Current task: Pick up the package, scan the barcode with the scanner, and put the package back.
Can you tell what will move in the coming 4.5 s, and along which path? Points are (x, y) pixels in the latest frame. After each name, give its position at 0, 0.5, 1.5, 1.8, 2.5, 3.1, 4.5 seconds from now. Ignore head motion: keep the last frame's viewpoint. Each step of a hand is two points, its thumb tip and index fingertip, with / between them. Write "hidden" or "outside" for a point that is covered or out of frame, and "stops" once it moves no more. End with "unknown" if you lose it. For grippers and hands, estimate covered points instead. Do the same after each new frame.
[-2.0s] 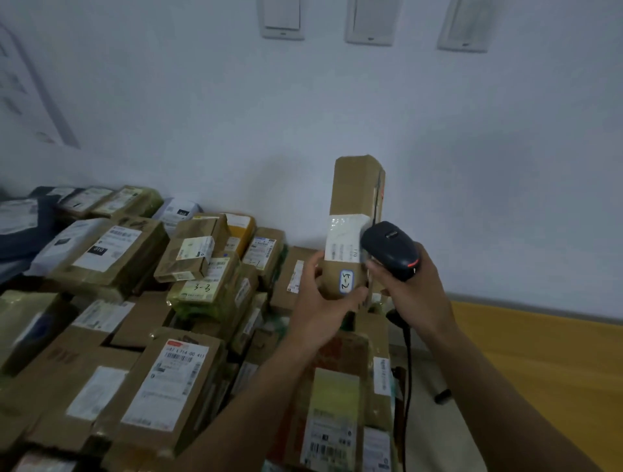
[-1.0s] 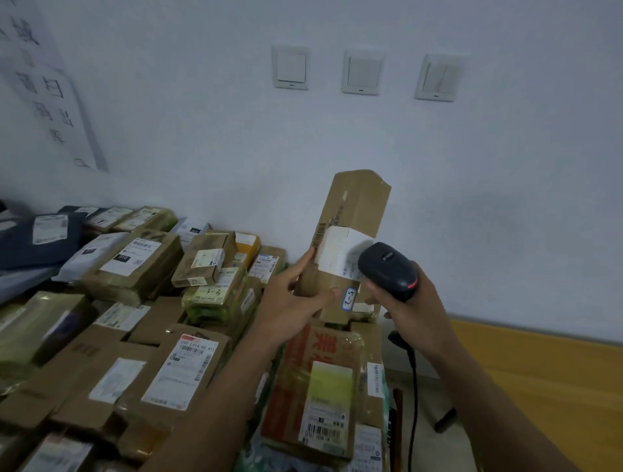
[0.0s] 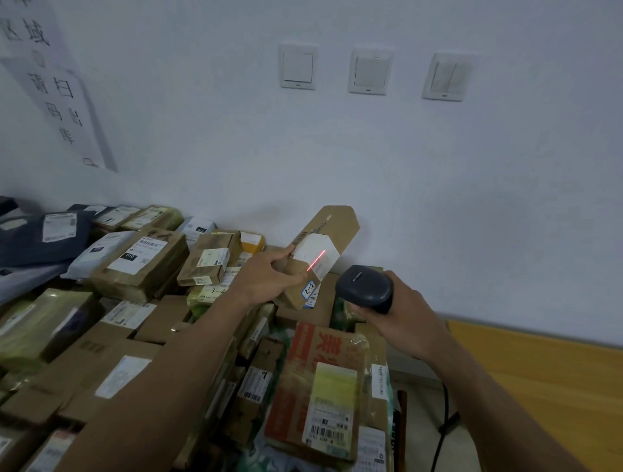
black barcode scanner: (365, 288) (401, 269) (445, 308) (446, 349) (416, 362) (405, 356) (353, 306)
long cardboard box with 5-2 sticker: (319, 253) (326, 240) (404, 296) (404, 346) (382, 359) (376, 358) (376, 358)
flat wide cardboard box: (309, 310) (309, 310) (309, 310) (309, 310) (309, 310) (309, 310) (319, 284)
left hand: (306, 275)/(295, 243) (323, 268)/(308, 239) (403, 321)/(388, 286) (368, 360)/(351, 312) (355, 369)/(339, 328) (358, 348)/(336, 321) (318, 315)/(289, 281)
right hand: (352, 308)/(365, 274) (388, 283)/(404, 271) (417, 324)/(417, 303) (421, 368)/(417, 347) (394, 378)/(393, 363) (390, 365)/(394, 358) (347, 314)/(351, 303)

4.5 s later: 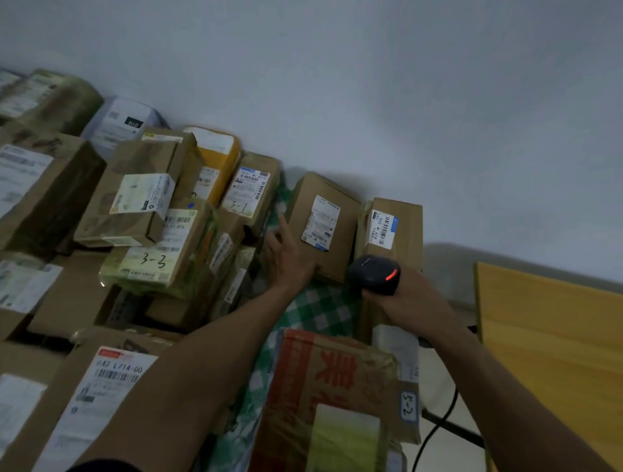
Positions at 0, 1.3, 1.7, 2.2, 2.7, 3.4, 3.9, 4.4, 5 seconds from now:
black barcode scanner: (374, 274) (504, 271) (529, 298) (467, 299) (439, 297) (426, 277) (393, 280) (392, 280) (458, 408)
flat wide cardboard box: (322, 226) (364, 150) (383, 157) (336, 158) (314, 158) (293, 213) (312, 259) (321, 264) (300, 279)
left hand: (318, 266)/(278, 217) (350, 267)/(291, 185) (359, 291)/(290, 192) (320, 262)/(251, 175) (307, 263)/(235, 182) (281, 272)/(236, 209) (282, 290)/(273, 258) (292, 289)/(292, 269) (240, 334)/(246, 350)
right hand: (364, 288)/(369, 266) (456, 291)/(489, 248) (475, 320)/(518, 269) (435, 326)/(435, 298) (410, 327)/(412, 289) (404, 294)/(409, 261) (377, 295)/(378, 274) (378, 292)/(377, 273) (429, 420)/(440, 428)

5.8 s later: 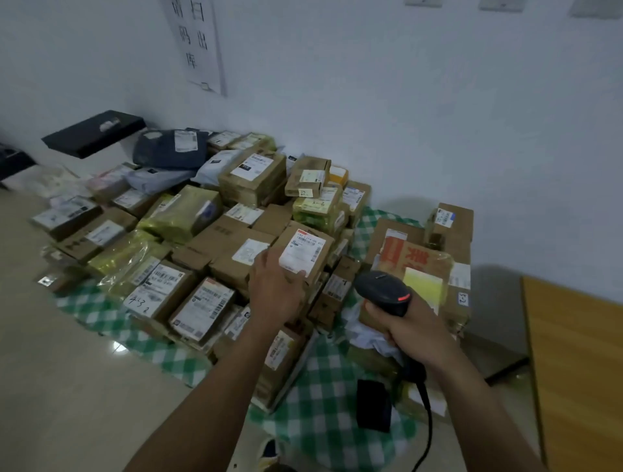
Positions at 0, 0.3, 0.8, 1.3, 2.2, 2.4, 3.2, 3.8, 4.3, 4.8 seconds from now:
black barcode scanner: (383, 292) (340, 275) (316, 255) (338, 231) (360, 193) (365, 193) (411, 249) (412, 253) stops
taped box with red-marked white label: (300, 254) (299, 253) (293, 248) (303, 224) (328, 176) (330, 178) (395, 197) (402, 234) stops
left hand: (303, 273)/(282, 250) (290, 261)/(259, 238) (279, 261)/(276, 254) (293, 246)/(282, 212) (328, 211)/(302, 165) (330, 214)/(304, 167) (386, 217)/(381, 195) (388, 251)/(392, 237) (355, 269)/(360, 268) (344, 284)/(342, 286)
right hand: (366, 302)/(370, 279) (325, 282)/(332, 268) (298, 259)/(314, 245) (318, 238)/(337, 221) (346, 206)/(350, 193) (352, 205)/(354, 190) (396, 251)/(404, 247) (401, 256)/(405, 248) (395, 254)/(403, 250) (398, 258)/(407, 255)

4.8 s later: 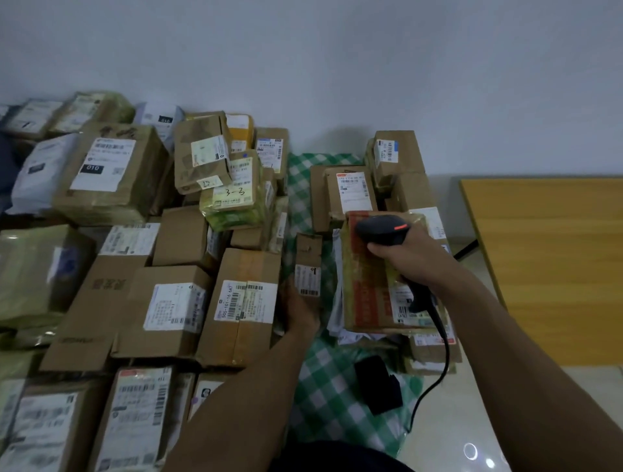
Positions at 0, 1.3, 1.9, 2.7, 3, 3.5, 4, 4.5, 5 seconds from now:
black barcode scanner: (382, 230) (384, 229) (349, 255) (396, 216) (387, 220) (389, 219) (391, 222) (339, 282) (316, 316)
narrow cardboard box with barcode label: (308, 277) (291, 209) (282, 192) (303, 128) (343, 148) (367, 173) stops
left hand: (305, 276)/(303, 275) (308, 251)/(272, 209) (302, 236)/(254, 197) (318, 161)/(293, 131) (351, 169)/(342, 153) (368, 203)/(368, 184) (330, 198)/(324, 186) (266, 312)/(245, 279) (278, 325)/(218, 288)
right hand: (368, 241)/(375, 228) (365, 242)/(368, 220) (334, 277)/(330, 249) (384, 228)/(378, 211) (374, 231)/(372, 221) (375, 229)/(377, 215) (376, 233)/(375, 218) (327, 298)/(322, 269) (303, 327)/(303, 310)

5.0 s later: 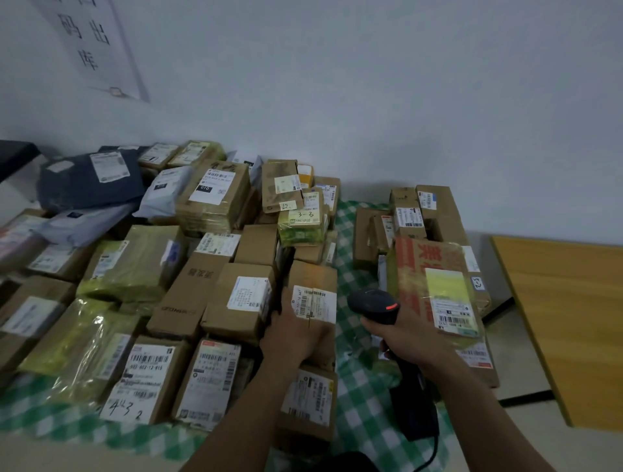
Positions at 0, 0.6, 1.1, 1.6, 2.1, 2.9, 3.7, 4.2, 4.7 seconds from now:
black barcode scanner: (374, 306) (369, 287) (378, 260) (374, 258) (393, 248) (439, 273) (432, 287) (431, 288) (427, 288)
cardboard box with orange tape: (311, 307) (328, 284) (322, 246) (328, 229) (330, 217) (354, 286) (358, 299) (355, 297) (356, 287)
left hand: (335, 320)/(285, 287) (339, 308)/(316, 273) (305, 237)/(297, 215) (313, 214)/(309, 196) (316, 213)/(301, 187) (358, 295)/(334, 264) (355, 305)/(351, 298) (361, 316)/(355, 295) (351, 317)/(355, 298)
right hand: (361, 315)/(364, 298) (354, 299)/(358, 282) (365, 276)/(377, 250) (361, 275)/(369, 249) (379, 266)/(383, 249) (425, 285)/(432, 271) (416, 298)/(425, 283) (415, 298)/(422, 284) (412, 301)/(428, 287)

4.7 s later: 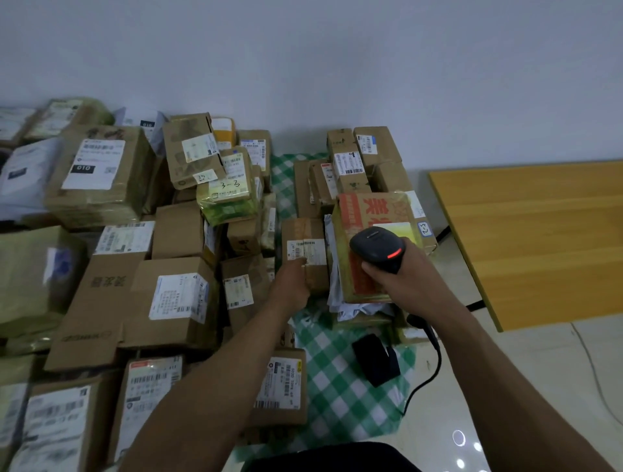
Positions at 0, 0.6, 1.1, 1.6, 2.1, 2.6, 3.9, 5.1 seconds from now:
black barcode scanner: (378, 249) (333, 333) (345, 392) (370, 398) (403, 401) (392, 394) (414, 386) (396, 376)
small cardboard box with large white label: (275, 387) (275, 387) (264, 398) (311, 407) (295, 373) (289, 365) (345, 386) (326, 337)
left hand: (304, 287)/(306, 266) (271, 372)/(224, 350) (304, 413)/(211, 441) (332, 446)/(251, 418) (332, 407)/(223, 375) (328, 396)/(214, 356) (351, 391)/(304, 359) (323, 359)/(315, 319)
right hand: (364, 267)/(379, 247) (324, 352)/(321, 324) (336, 414)/(331, 397) (359, 427)/(355, 381) (388, 422)/(390, 386) (386, 424)/(372, 375) (407, 408)/(405, 388) (387, 395)/(385, 372)

